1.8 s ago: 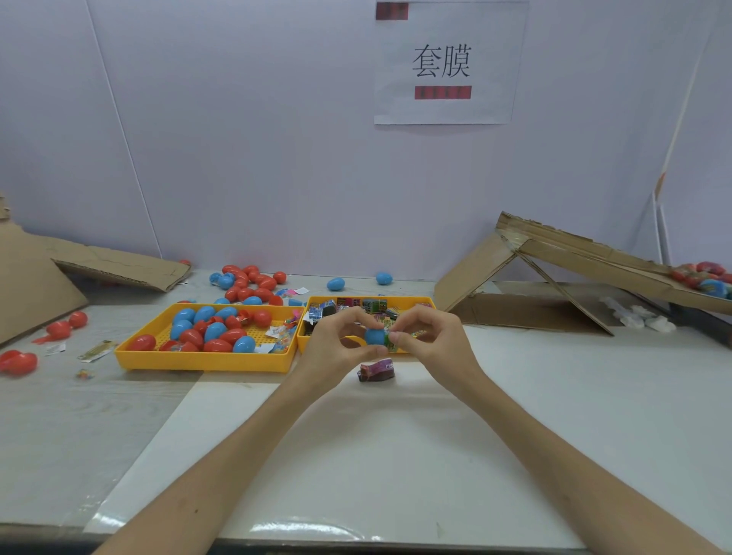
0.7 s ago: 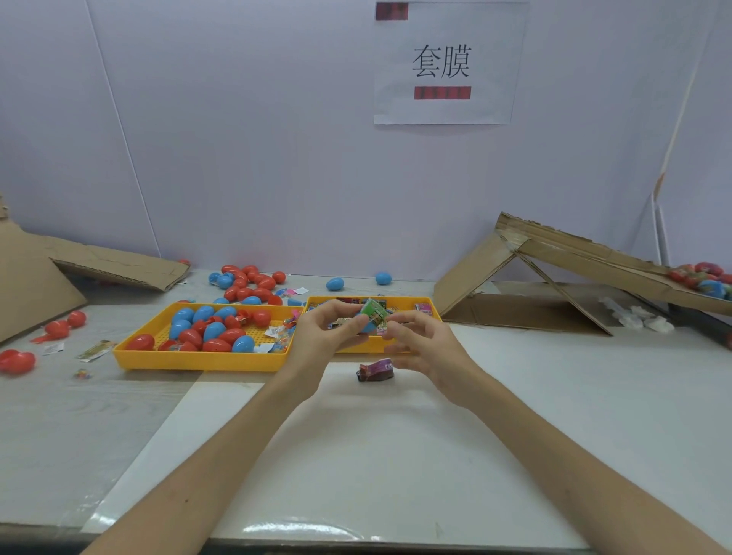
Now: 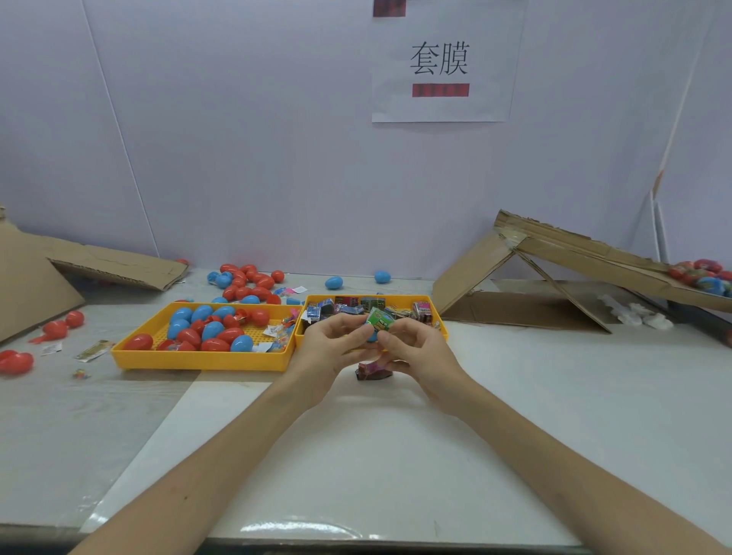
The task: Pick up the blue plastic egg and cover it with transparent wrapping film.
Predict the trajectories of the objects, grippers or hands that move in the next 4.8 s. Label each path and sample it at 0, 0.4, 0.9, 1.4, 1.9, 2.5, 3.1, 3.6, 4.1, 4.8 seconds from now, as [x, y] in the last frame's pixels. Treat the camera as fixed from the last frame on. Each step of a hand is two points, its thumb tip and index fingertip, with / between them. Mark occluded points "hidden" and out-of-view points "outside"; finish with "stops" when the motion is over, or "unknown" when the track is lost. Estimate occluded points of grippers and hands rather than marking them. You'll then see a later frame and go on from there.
green printed film sleeve: [380, 319] [375, 329] [376, 327] [378, 328] [387, 335] [387, 338] [389, 330] [381, 325] stops
left hand: [373, 327]/[375, 321] [372, 318]/[374, 325] [367, 316]/[383, 311] [370, 317]/[385, 313] [381, 333]/[386, 315] [393, 350]/[387, 316] [390, 335]/[388, 314] [374, 318]/[385, 308] stops
right hand: [377, 333]/[378, 334] [378, 335]/[379, 319] [384, 325]/[382, 317] [384, 326]/[386, 319] [391, 321]/[388, 329] [390, 325]/[388, 325] [395, 312]/[383, 321] [391, 323]/[385, 318] [381, 333]/[387, 324] [389, 317]/[379, 319]

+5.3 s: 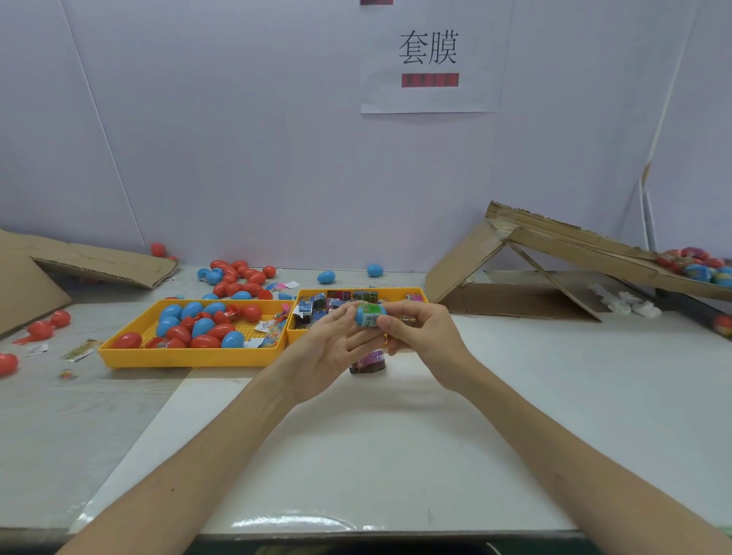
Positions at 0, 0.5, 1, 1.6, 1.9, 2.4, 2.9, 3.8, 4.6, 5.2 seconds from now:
blue plastic egg: [367, 315] [365, 308] [374, 316] [378, 326] [378, 326] [377, 322] [377, 318] [377, 314] [369, 318] [369, 328]
left hand: [359, 307]/[374, 302] [355, 306]/[364, 296] [367, 315]/[370, 303] [384, 334]/[377, 306] [386, 337]/[376, 308] [389, 331]/[380, 301] [373, 328]/[377, 306] [369, 320]/[373, 301] [381, 331]/[371, 300] [386, 341]/[377, 309]
right hand: [378, 318]/[371, 308] [382, 311]/[383, 308] [385, 308]/[388, 308] [384, 310]/[388, 318] [387, 311]/[389, 321] [385, 316]/[381, 308] [386, 310]/[382, 302] [385, 324]/[383, 304] [382, 322]/[385, 317] [380, 323]/[381, 320]

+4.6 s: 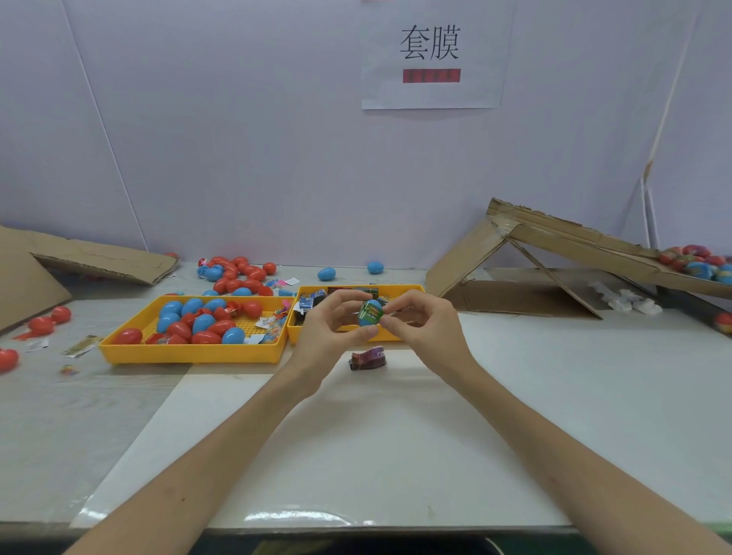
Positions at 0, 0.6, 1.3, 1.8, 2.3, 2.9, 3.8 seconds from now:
blue plastic egg: [369, 315] [369, 324] [368, 315] [372, 316] [373, 317] [372, 318] [404, 291]
green printed film sleeve: [371, 312] [369, 321] [372, 312] [376, 312] [376, 315] [377, 315] [404, 296]
left hand: [382, 328]/[372, 296] [386, 337]/[378, 305] [375, 319]/[373, 302] [369, 309]/[378, 304] [372, 310]/[378, 298] [368, 309]/[381, 304] [377, 357]/[380, 349]
right hand: [382, 319]/[385, 313] [381, 320]/[382, 316] [383, 322]/[384, 316] [385, 313]/[387, 310] [385, 316]/[386, 318] [387, 313]/[388, 313] [407, 294]/[400, 287]

